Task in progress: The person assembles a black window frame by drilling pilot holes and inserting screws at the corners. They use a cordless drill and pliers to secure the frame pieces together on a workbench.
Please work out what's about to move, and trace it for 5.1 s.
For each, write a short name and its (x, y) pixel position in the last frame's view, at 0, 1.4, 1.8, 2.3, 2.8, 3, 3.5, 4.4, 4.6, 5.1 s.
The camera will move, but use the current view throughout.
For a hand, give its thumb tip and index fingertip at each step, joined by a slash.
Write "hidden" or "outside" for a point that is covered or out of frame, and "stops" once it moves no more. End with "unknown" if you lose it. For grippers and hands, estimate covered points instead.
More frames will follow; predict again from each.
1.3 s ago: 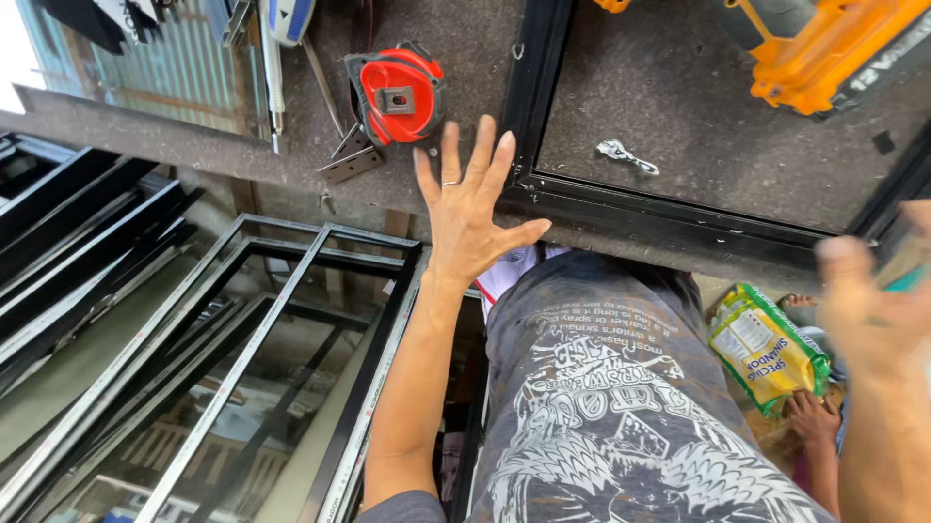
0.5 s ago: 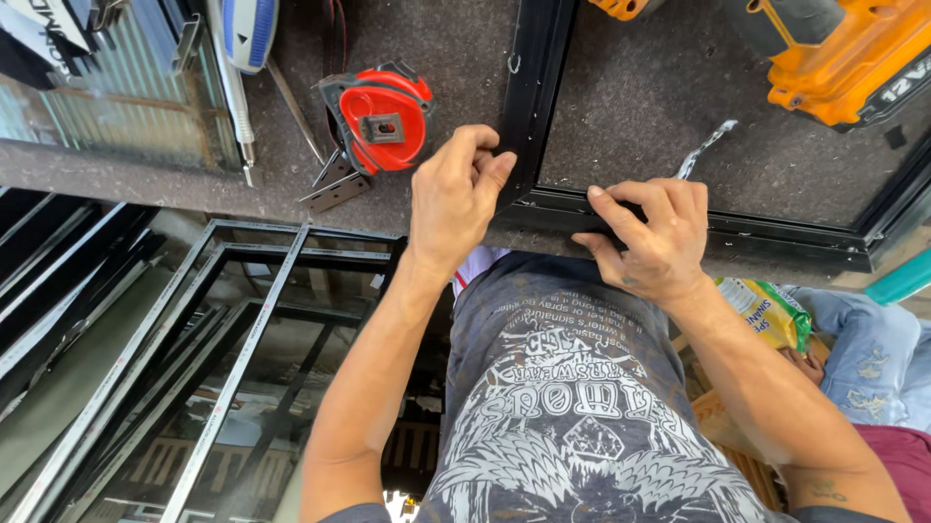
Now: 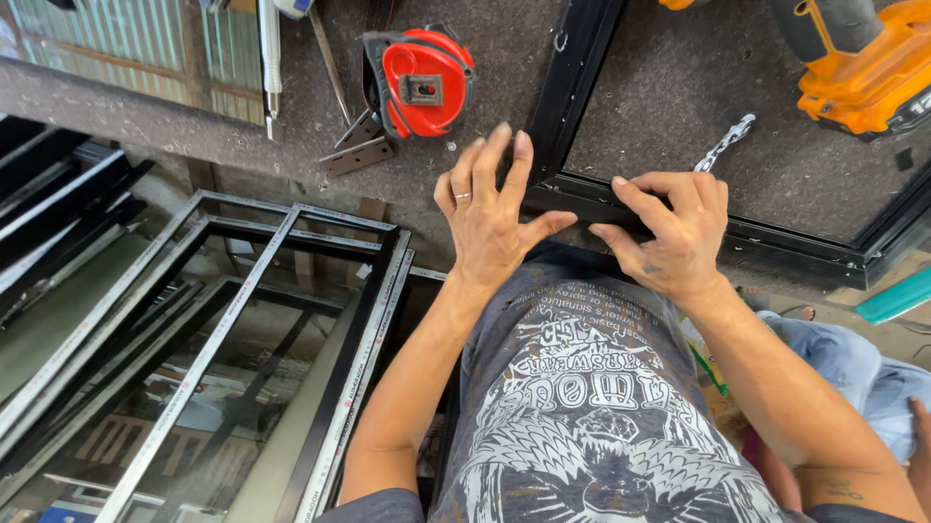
orange cordless drill: (851, 46) (928, 176) (857, 215) (786, 246) (789, 225) (823, 221) outside (853, 214) (833, 190) (835, 185)
left hand: (580, 215)/(524, 138) (582, 218)/(543, 136) (585, 217)/(545, 137) (585, 218)/(549, 136) (589, 216)/(550, 131) (588, 216)/(548, 132) (601, 219)/(529, 147) (599, 217)/(544, 148) (606, 215)/(545, 149) (609, 221)/(560, 150)
right hand: (598, 230)/(617, 186) (854, 261)/(868, 218) (794, 281)/(789, 213) (769, 306)/(750, 218) (767, 283)/(757, 195) (770, 287)/(765, 208) (870, 284)/(886, 218) (805, 287)/(774, 229) (807, 263)/(774, 220) (813, 265)/(760, 216)

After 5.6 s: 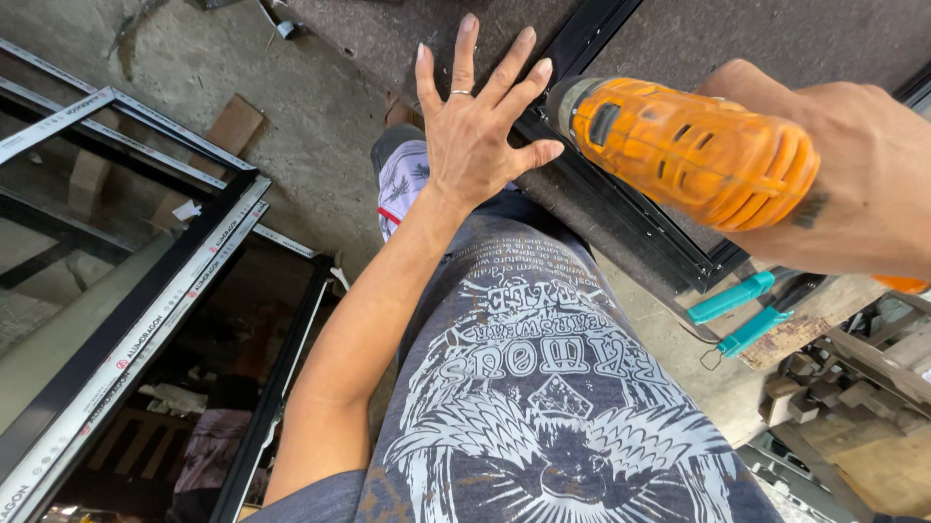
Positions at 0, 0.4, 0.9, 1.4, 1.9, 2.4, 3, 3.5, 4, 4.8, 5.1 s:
orange cordless drill: (698, 153) (685, 154) (702, 165) (872, 26) (829, 24) (829, 24) (829, 24) (829, 24) (829, 24) (829, 24) (825, 41)
small metal rivet: hidden hidden hidden hidden hidden hidden (579, 88) (571, 72) (603, 86) (647, 106) (647, 106)
left hand: (558, 151)/(546, 66) (554, 146)/(545, 64) (555, 138)/(564, 41) (561, 126)/(555, 33) (549, 136)/(539, 38) (567, 130)/(560, 36) (568, 135)/(560, 44) (564, 128)/(565, 35) (563, 131)/(568, 43) (582, 133)/(561, 51) (580, 136)/(563, 53)
right hand: (711, 199)/(698, 135) (692, 209)/(703, 124) (747, 222)/(745, 112) (840, 78)/outside outside outside (587, 82)/(598, 77) (582, 61)/(587, 61) (578, 75)/(580, 66) (795, 69)/outside (812, 62)/outside

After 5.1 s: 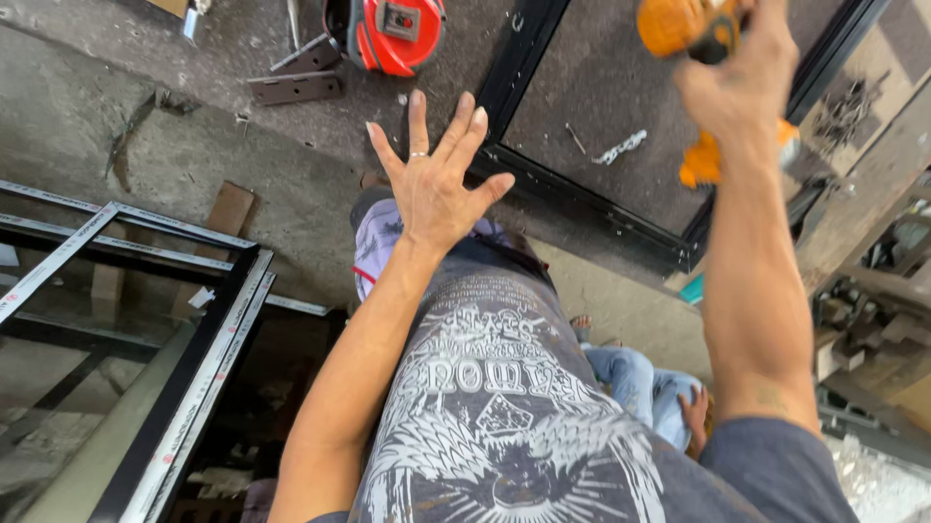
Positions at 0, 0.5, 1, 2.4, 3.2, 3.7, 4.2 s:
orange cordless drill: (710, 51) (735, 204) (694, 160) (604, 270) (562, 196) (748, 220) (712, 34)
right hand: (705, 69)/(738, 3) (709, 243)/(708, 184) (662, 203)/(664, 150) (582, 298)/(605, 246) (570, 248)/(583, 185) (692, 270)/(702, 221) (688, 37)/outside

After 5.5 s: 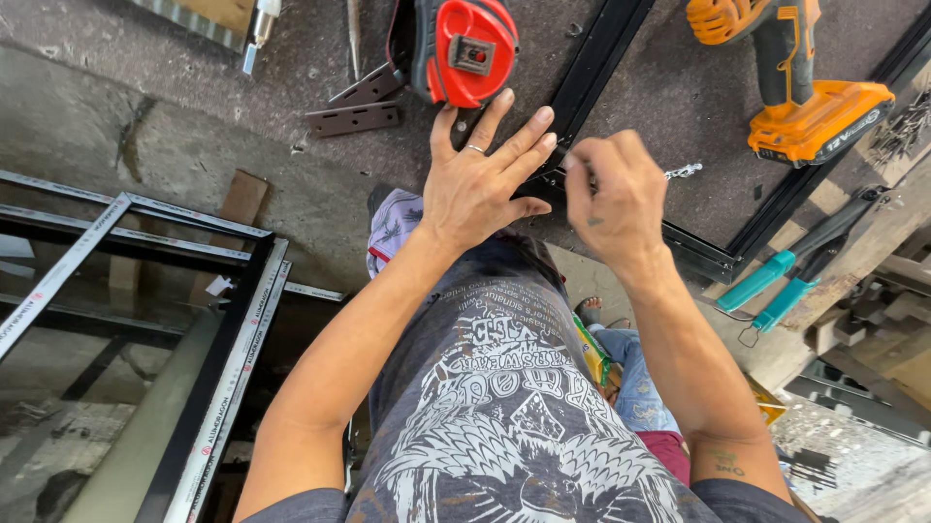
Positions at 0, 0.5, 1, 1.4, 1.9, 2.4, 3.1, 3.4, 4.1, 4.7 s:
teal-handled rivet pliers: (803, 264) (803, 264) (803, 264) (803, 264) (803, 264) (754, 264) (636, 262) (638, 258) (632, 259) (606, 210)
small metal rivet: (563, 169) (546, 175) (538, 174) hidden hidden hidden hidden hidden hidden hidden
left hand: (543, 209)/(546, 140) (537, 210)/(546, 135) (531, 206)/(542, 136) (517, 201)/(525, 143) (524, 199)/(512, 128) (535, 194)/(530, 122) stops
right hand: (571, 155)/(576, 155) (557, 170)/(562, 166) (553, 173)/(554, 167) (525, 182)/(533, 159) (802, 239)/(902, 249) unknown

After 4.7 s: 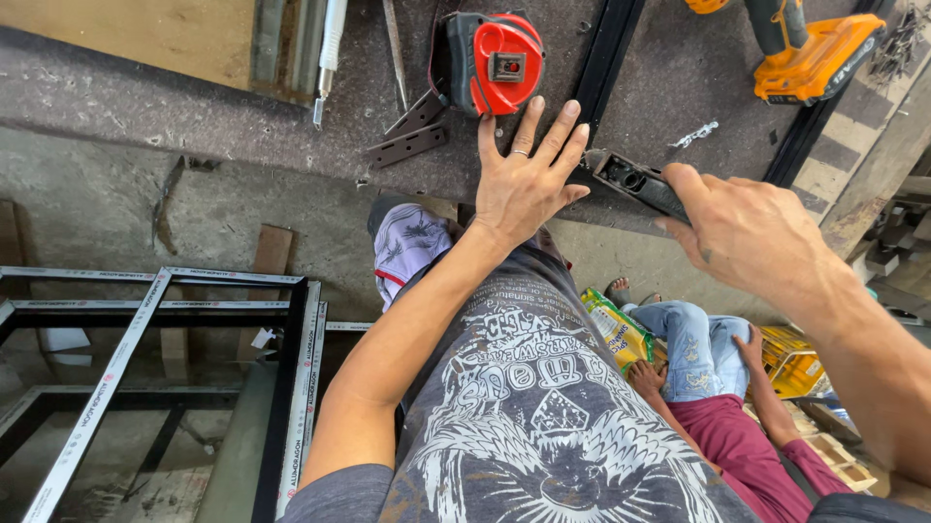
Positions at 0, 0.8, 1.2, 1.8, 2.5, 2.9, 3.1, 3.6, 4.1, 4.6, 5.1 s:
teal-handled rivet pliers: (669, 200) (668, 181) (637, 180) (654, 183) (685, 208) (640, 191) (632, 193) (634, 169) (636, 172) (726, 137) (622, 184)
left hand: (589, 190)/(583, 129) (585, 178)/(574, 122) (576, 176)/(563, 103) (573, 179)/(561, 102) (556, 167)/(545, 102) (556, 160)/(543, 102) (555, 161)/(545, 102) (558, 166)/(546, 104) (564, 181)/(549, 101) stops
right hand: (664, 226)/(685, 186) (647, 197)/(682, 157) (632, 202)/(666, 171) (618, 199)/(622, 148) (608, 191)/(607, 169) (615, 194)/(613, 164) (620, 193)/(613, 162) (610, 187)/(602, 160) (578, 183)/(591, 130) (599, 186)/(591, 149) (585, 171)/(582, 134)

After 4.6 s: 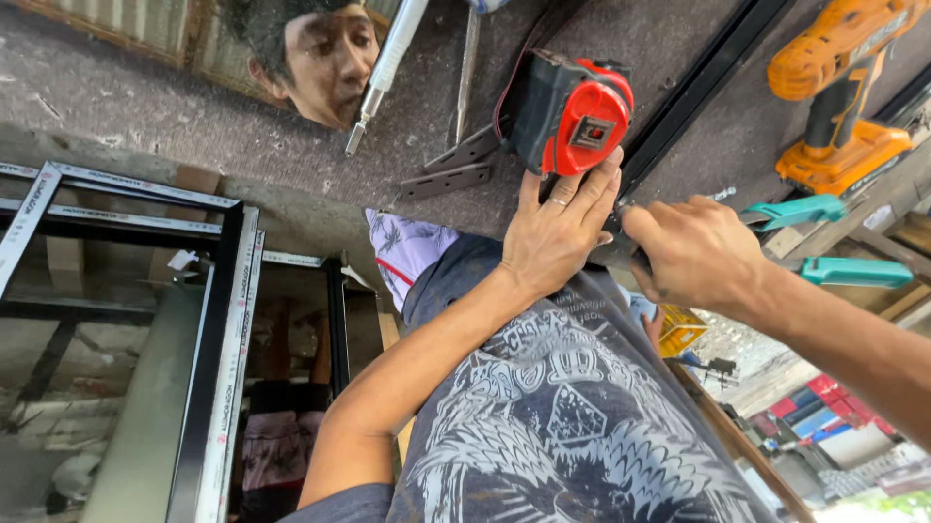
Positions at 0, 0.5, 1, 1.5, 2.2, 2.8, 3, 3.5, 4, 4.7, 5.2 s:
teal-handled rivet pliers: (749, 240) (647, 251) (651, 316) (654, 302) (654, 304) (659, 303) (663, 306) (658, 280) (677, 308) (656, 286) (673, 303)
left hand: (606, 239)/(616, 172) (604, 242)/(616, 177) (610, 251)/(639, 188) (612, 246)/(638, 189) (615, 247)/(640, 185) (635, 340)/(632, 287) (674, 385)/(626, 301) (679, 354)/(639, 305) (651, 280)/(650, 304) (677, 352)/(644, 285) (691, 342)/(638, 285)
right hand: (639, 265)/(644, 230) (634, 251)/(643, 216) (690, 280)/(655, 238) (628, 379)/(611, 320) (646, 383)/(673, 333) (642, 391)/(644, 315) (651, 396)/(633, 319) (606, 354)/(604, 335) (685, 411)/(679, 386) (599, 341)/(599, 317) (665, 392)/(682, 347)

